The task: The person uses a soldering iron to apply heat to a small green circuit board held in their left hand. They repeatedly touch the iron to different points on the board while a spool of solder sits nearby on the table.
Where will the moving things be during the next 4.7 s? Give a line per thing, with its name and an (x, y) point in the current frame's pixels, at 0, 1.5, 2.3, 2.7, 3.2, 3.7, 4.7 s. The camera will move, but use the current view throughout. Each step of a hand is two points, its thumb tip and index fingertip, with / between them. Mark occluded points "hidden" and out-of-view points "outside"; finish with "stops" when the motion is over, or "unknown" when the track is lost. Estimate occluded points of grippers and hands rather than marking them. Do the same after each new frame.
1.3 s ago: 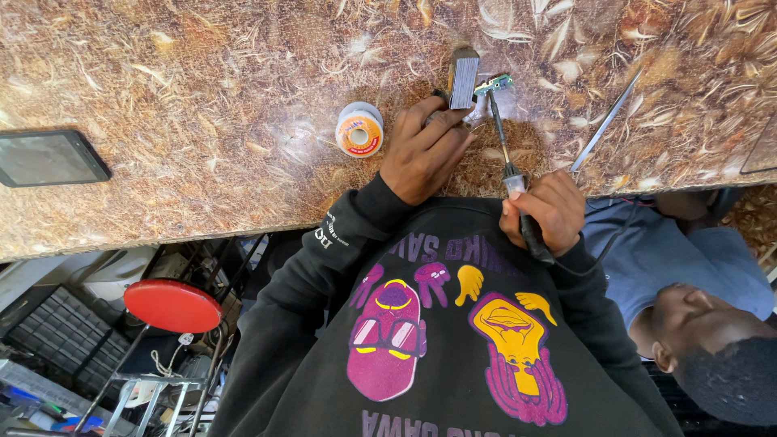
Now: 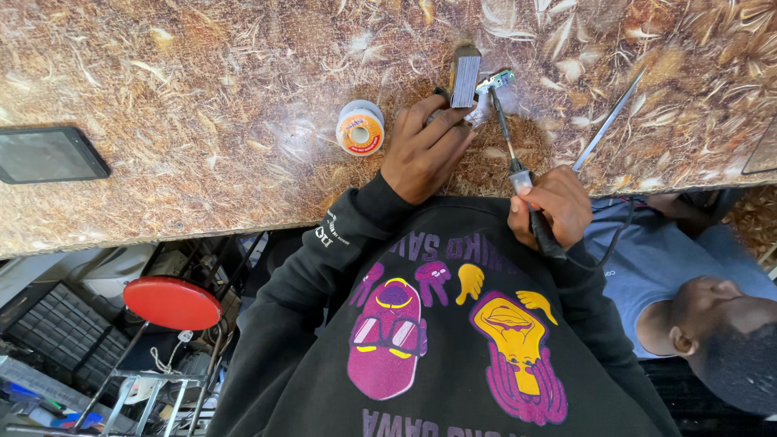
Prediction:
soldering iron: (522, 182) (555, 179) (550, 178) (546, 176) (542, 177) stops
left hand: (475, 133)/(468, 134) (469, 131)/(468, 119) (483, 118)/(477, 118) stops
right hand: (515, 200)/(522, 191) (555, 199)/(559, 186) (554, 197)/(557, 184) (548, 196)/(551, 182) (541, 199)/(545, 184) stops

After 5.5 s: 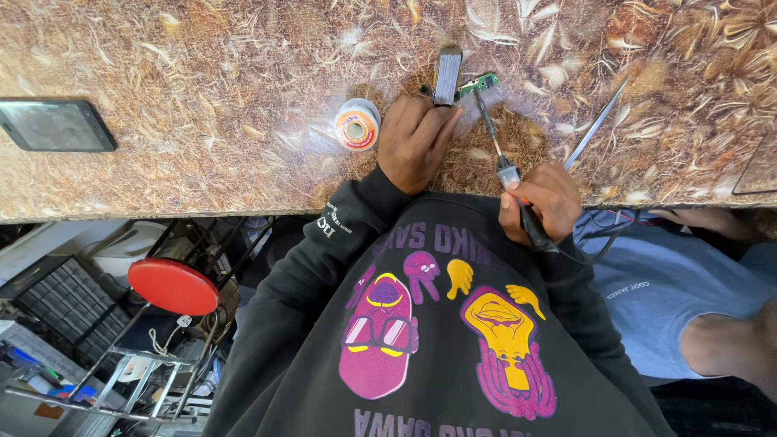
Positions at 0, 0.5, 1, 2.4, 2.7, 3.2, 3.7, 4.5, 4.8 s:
left hand: (458, 109)/(450, 112) (457, 111)/(453, 112) (459, 116)/(457, 113) (461, 120)/(461, 116) (461, 122)/(460, 117) (458, 123)/(456, 118) stops
right hand: (505, 198)/(512, 186) (505, 199)/(510, 187) (505, 200)/(511, 187) (507, 206)/(512, 192) (505, 205)/(511, 192) (497, 205)/(504, 194) (490, 203)/(493, 192) stops

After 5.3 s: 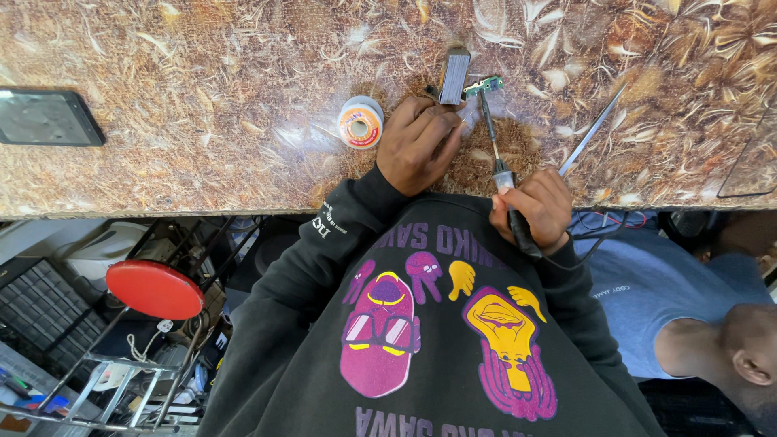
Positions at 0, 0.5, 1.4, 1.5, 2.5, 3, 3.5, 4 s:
soldering iron: (504, 181) (509, 185) (511, 183) (510, 182) (512, 185) (512, 183) (514, 184) (527, 183)
left hand: (461, 124)/(460, 122) (462, 124)/(461, 120) (463, 114)/(457, 113) (463, 114)/(457, 112) (465, 115)/(459, 113) (464, 118)/(458, 115) (464, 118)/(460, 112) (477, 120)/(477, 108)
right hand: (496, 201)/(502, 191) (502, 203)/(508, 193) (505, 203)/(512, 190) (505, 203)/(511, 189) (506, 204)/(512, 191) (507, 202)/(513, 191) (511, 204)/(517, 191) (525, 202)/(531, 190)

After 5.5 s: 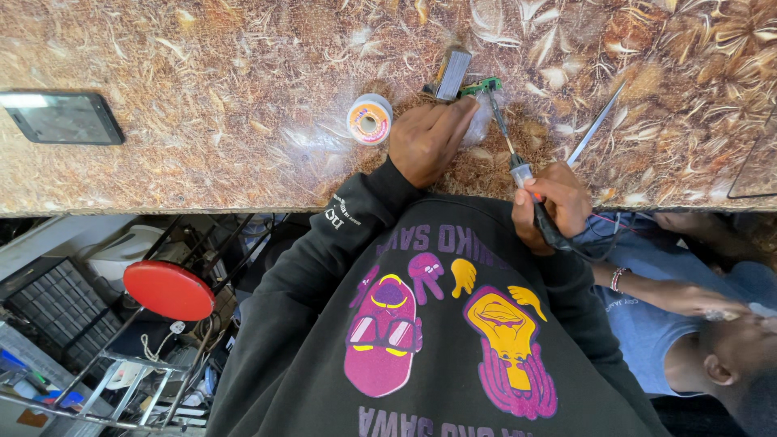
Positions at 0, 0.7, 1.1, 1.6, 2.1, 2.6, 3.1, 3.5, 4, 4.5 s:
soldering iron: (522, 175) (518, 173) (519, 174) (518, 175) (519, 176) (534, 180) (577, 186) (579, 195) stops
small green circuit board: (481, 86) (480, 86) (480, 87) (480, 86) (480, 87) (482, 92) (479, 96) (484, 101) stops
gray ribbed metal block: (453, 74) (453, 74) (453, 74) (453, 74) (453, 74) (442, 66) (428, 47) stops
left hand: (474, 112)/(475, 102) (474, 112)/(473, 102) (473, 111)/(472, 101) (471, 112)/(474, 102) (474, 114)/(475, 105) (459, 99)/(463, 86) (434, 100)/(451, 94) (465, 110)/(463, 99) (466, 117)/(463, 117) (463, 123)/(462, 115)
right hand: (523, 193)/(528, 182) (517, 190)/(522, 180) (518, 192)/(522, 183) (517, 193)/(522, 181) (518, 194)/(523, 182) (534, 199)/(540, 186) (575, 208)/(582, 191) (576, 216)/(585, 199) stops

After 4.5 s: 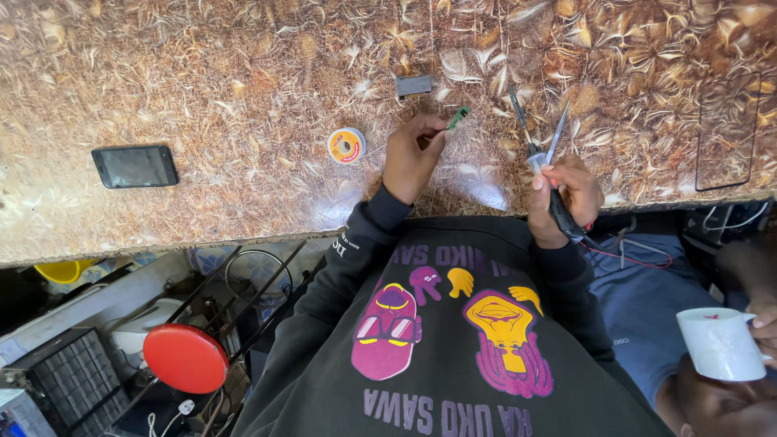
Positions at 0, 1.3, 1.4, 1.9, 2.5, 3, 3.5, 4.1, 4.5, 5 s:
soldering iron: (538, 164) (512, 169) (534, 152) (561, 162) (576, 181) (572, 201) (563, 200) (560, 199) (561, 192) (557, 172)
small green circuit board: (458, 118) (456, 126) (461, 129) (492, 178) (501, 188) (495, 194) (490, 193) (490, 194) (490, 192) (490, 188)
left hand: (445, 133)/(444, 127) (437, 133)/(446, 126) (440, 135)/(449, 127) (466, 170)/(480, 156) (471, 180)/(493, 165) (477, 189)/(495, 166) (473, 186)/(492, 169) (471, 183)/(491, 165) (468, 181)/(488, 167) (467, 177)/(487, 162)
right hand: (540, 179)/(545, 170) (508, 183)/(517, 169) (517, 174)/(532, 153) (511, 193)/(541, 168) (512, 202)/(556, 186) (498, 215)/(545, 209) (492, 213)/(536, 208) (492, 216)/(534, 211) (505, 217)/(536, 198) (503, 203)/(522, 187)

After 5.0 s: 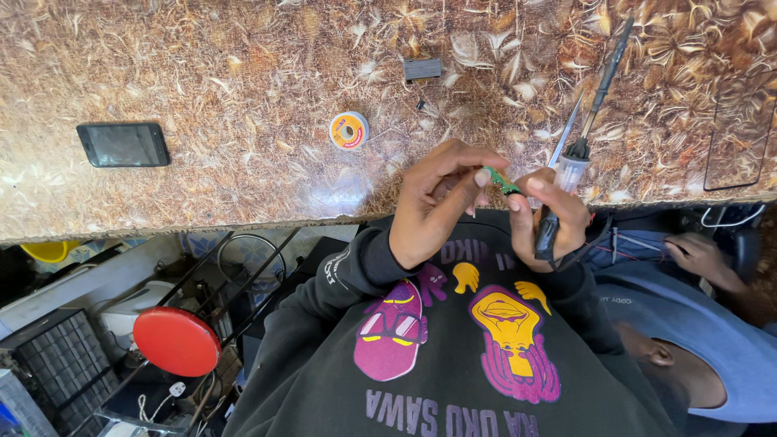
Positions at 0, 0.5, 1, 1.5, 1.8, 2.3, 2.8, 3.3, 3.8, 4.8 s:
soldering iron: (572, 168) (570, 174) (564, 173) (562, 172) (559, 170) (569, 167) (584, 152) (577, 148) (585, 141) (525, 164)
small green circuit board: (503, 182) (503, 181) (502, 180) (501, 180) (499, 179) (499, 181) (504, 183) (504, 184) (504, 183) (488, 174)
left hand: (481, 170)/(503, 155) (484, 174)/(497, 156) (482, 173)/(495, 157) (483, 172)/(494, 156) (481, 171)/(495, 156) (487, 174)/(498, 158) (499, 180)/(510, 167) (501, 177)/(510, 164) (499, 172)/(508, 157) (479, 164)/(488, 151)
right hand: (513, 198)/(534, 182) (510, 199)/(529, 184) (508, 197)/(525, 180) (517, 199)/(526, 180) (515, 197)/(524, 177) (516, 195)/(531, 172) (511, 184)/(544, 158) (513, 182)/(541, 156) (525, 182)/(551, 153) (485, 198)/(499, 182)

